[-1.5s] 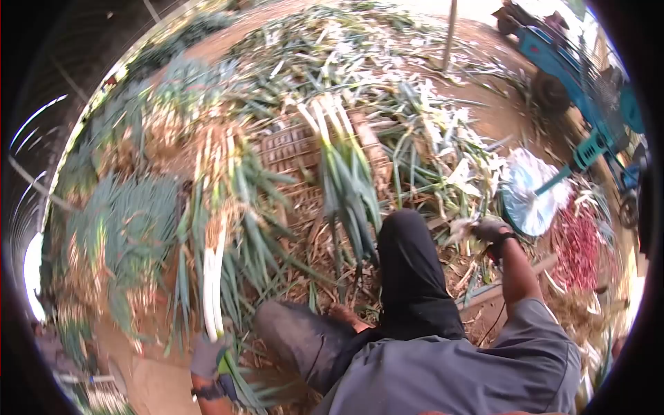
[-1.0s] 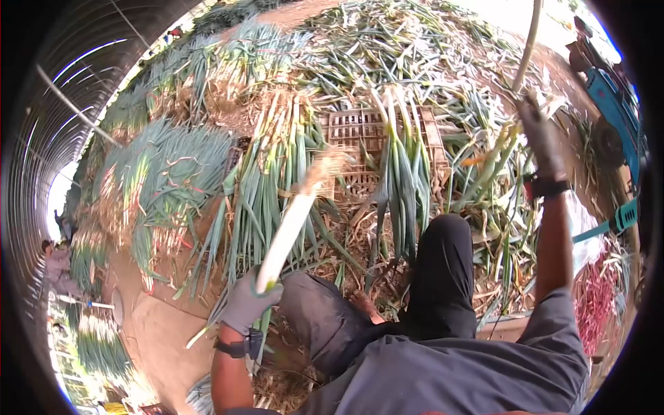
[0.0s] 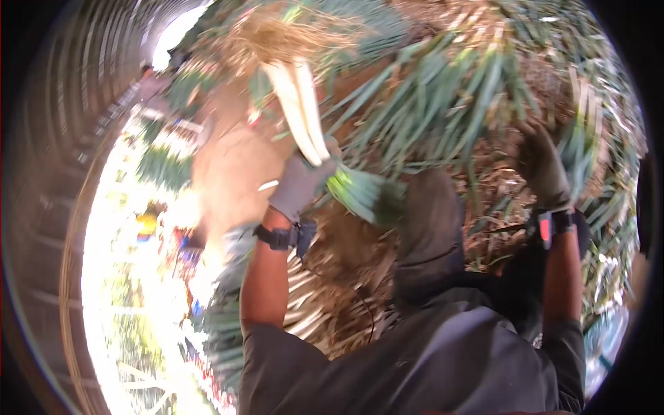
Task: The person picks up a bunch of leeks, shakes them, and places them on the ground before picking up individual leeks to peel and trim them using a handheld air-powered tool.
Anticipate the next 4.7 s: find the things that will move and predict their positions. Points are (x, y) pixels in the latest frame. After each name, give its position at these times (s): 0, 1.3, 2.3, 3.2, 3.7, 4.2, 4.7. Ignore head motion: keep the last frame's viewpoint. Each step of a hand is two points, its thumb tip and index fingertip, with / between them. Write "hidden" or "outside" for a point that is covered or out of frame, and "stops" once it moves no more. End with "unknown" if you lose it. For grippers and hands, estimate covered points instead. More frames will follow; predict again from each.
bunch of peeled leeks: (583, 140) (583, 140) (578, 130) (596, 51) (538, 101) (389, 167) (382, 170)
left hand: (336, 163)/(334, 148) (355, 209)/(351, 200) (580, 124)/(573, 90) unknown
right hand: (540, 129)/(516, 122) (597, 151)/(589, 148) (626, 156)/(622, 152) unknown

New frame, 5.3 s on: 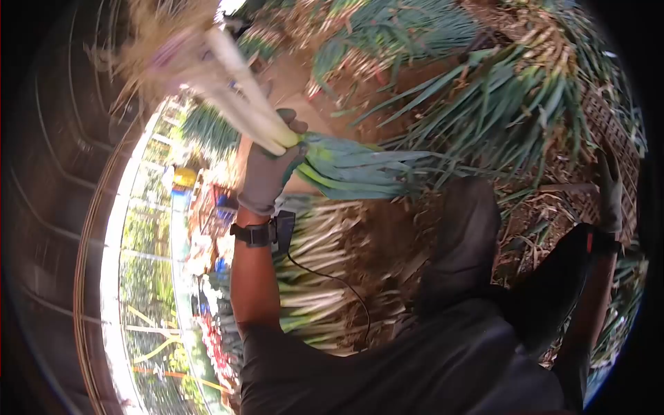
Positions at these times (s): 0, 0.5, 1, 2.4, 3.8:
bunch of peeled leeks: (294, 145) (248, 308) (282, 323) hidden hidden
air gun with hose: hidden hidden hidden (618, 235) (631, 136)
thick leek: hidden hidden hidden (571, 96) (556, 82)
left hand: (302, 147)/(290, 116) (245, 308)/(245, 292) (290, 344)/(285, 328) (565, 182)/(565, 173) (563, 84)/(549, 74)
right hand: (602, 157)/(601, 142) (550, 161)/(549, 145) (570, 155)/(569, 145) (611, 228)/(619, 242) (634, 152)/(619, 141)

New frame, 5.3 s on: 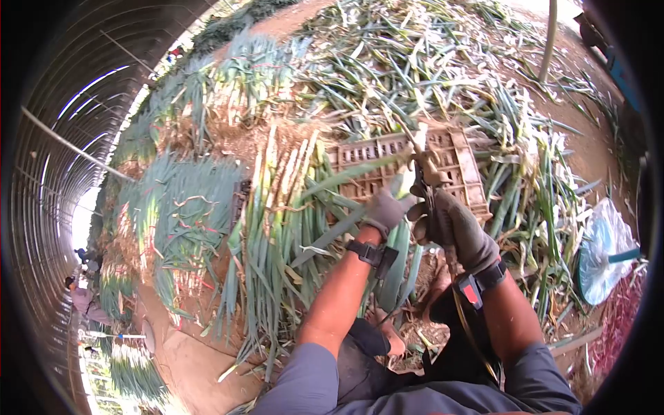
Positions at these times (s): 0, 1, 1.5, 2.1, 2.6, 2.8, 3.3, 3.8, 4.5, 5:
air gun with hose: (428, 176) (404, 219) (383, 190) (423, 215) (463, 215) (460, 224) (400, 204) (395, 192) (398, 178) (400, 213)
thick leek: (392, 202) (380, 212) (369, 213) (386, 206) (417, 182) (423, 191) (425, 198) stops
slender leek: hidden hidden hidden hidden hidden hidden hidden (281, 206) (325, 163) (356, 180)
left hand: (411, 200)/(399, 177) (385, 217)/(373, 198) (374, 223)/(364, 205) (397, 208)/(375, 182) (425, 184)/(408, 152) (431, 195)/(413, 170) (392, 215)/(392, 211) (295, 205)/(287, 199) (330, 164)/(322, 154) (363, 183)/(354, 161)
right hand: (442, 188)/(417, 200) (399, 227)/(417, 225) (380, 198)/(397, 197) (422, 234)/(429, 227) (475, 227)/(462, 232) (467, 232)/(464, 249) (402, 211)/(404, 230) (398, 200)/(402, 220) (404, 192)/(403, 209) (402, 225)/(410, 235)

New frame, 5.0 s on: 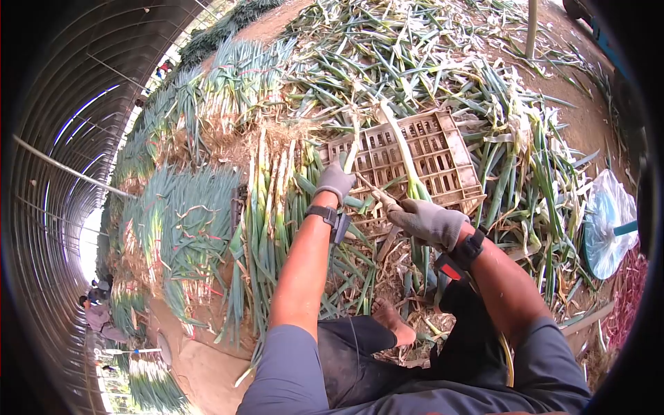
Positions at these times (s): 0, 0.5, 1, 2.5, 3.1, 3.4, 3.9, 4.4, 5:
air gun with hose: (387, 201) (393, 208) (389, 199) (351, 196) (368, 196) (393, 183) (413, 170) (383, 172) (368, 175)
slender leek: (345, 174) (355, 190) (357, 188) (348, 244) (340, 239) (350, 202) (404, 188) (398, 175) (398, 175)
broad-leaved leek: hidden hidden hidden hidden hidden hidden hidden (267, 217) (263, 167)
thin leek: hidden hidden hidden hidden hidden hidden hidden (281, 204) (283, 168)
left hand: (353, 176)/(342, 155) (359, 193)/(346, 175) (364, 191)/(349, 177) (345, 246)/(357, 246) (340, 239)/(353, 238) (352, 202)/(363, 202) (416, 195)/(401, 179) (284, 219)/(271, 213) (274, 169)/(270, 161)
right hand: (389, 213)/(400, 223) (394, 216)/(410, 228) (387, 205)/(399, 209) (348, 199)/(366, 203) (365, 205)/(373, 206) (395, 188)/(406, 207) (416, 179)/(421, 193) (385, 179)/(393, 193) (370, 183)/(375, 194)

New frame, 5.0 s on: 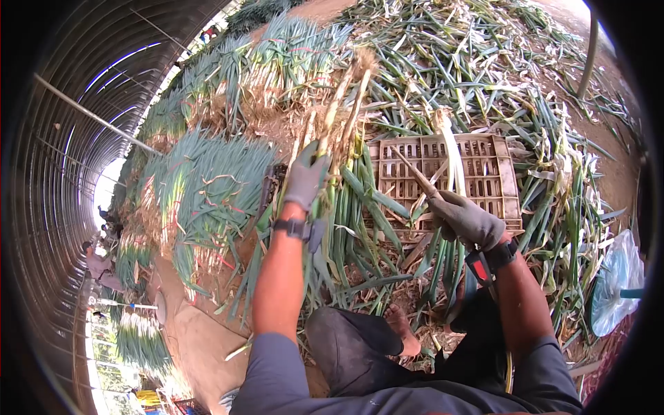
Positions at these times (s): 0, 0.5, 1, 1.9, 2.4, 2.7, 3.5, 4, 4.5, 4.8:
air gun with hose: (430, 190) (440, 193) (444, 208) (438, 187) (436, 181) (488, 167) (461, 203) (461, 207) (427, 219) (427, 210)
broad-leaved leek: (319, 156) (321, 140) (395, 174) (416, 207) (404, 203) (440, 145) (459, 188) stops
thin leek: (338, 161) (369, 185) (369, 185) (369, 185) (369, 185) (369, 185) (369, 185) (363, 193) (384, 194) (398, 212)
left hand: (328, 159)/(324, 149) (335, 151)/(318, 127) (408, 175)/(393, 147) (430, 222)/(412, 194) (419, 218)/(404, 197) (458, 156)/(439, 127) (355, 194)/(346, 182) (371, 198)/(355, 182) (392, 193)/(373, 174) (402, 216)/(384, 196)
right hand: (432, 200)/(430, 210) (441, 202)/(439, 213) (446, 222)/(450, 233) (438, 189)/(446, 201) (435, 183)/(438, 193) (500, 179)/(488, 196) (460, 211)/(465, 225) (461, 215)/(466, 233) (429, 228)/(439, 244) (430, 214)/(436, 225)

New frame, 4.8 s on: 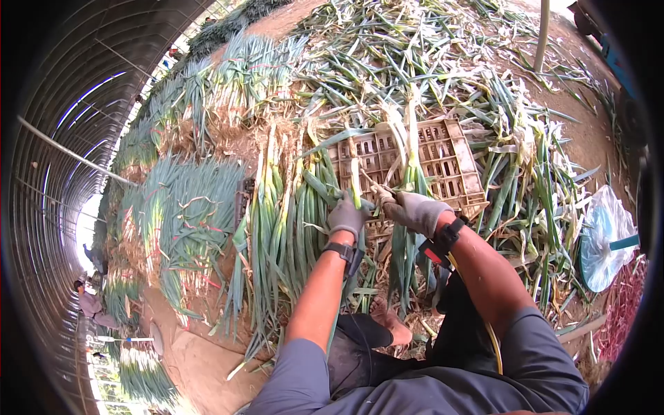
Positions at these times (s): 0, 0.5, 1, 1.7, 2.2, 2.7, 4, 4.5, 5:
air gun with hose: (382, 195) (370, 189) (371, 190) (355, 210) (376, 200) (433, 156) (390, 184) (386, 191) (378, 197)
thin leek: (357, 202) (344, 189) (349, 195) (345, 243) (362, 246) (392, 174) (406, 178) stops
unpeeled leek: hidden hidden hidden hidden hidden hidden (298, 174) (299, 175) (341, 187)
left hand: (365, 208)/(346, 192) (352, 191)/(340, 181) (359, 195)/(351, 183) (352, 243)/(353, 232) (363, 247)/(370, 246) (400, 174)/(386, 158) (328, 197)/(332, 187) (301, 160)/(297, 154) (348, 185)/(334, 178)
right hand: (384, 198)/(394, 209) (371, 194)/(382, 202) (371, 191)/(382, 202) (357, 220)/(366, 221) (374, 207)/(387, 209) (433, 160)/(430, 175) (393, 192)/(402, 206) (387, 199)/(393, 209) (385, 209)/(392, 216)

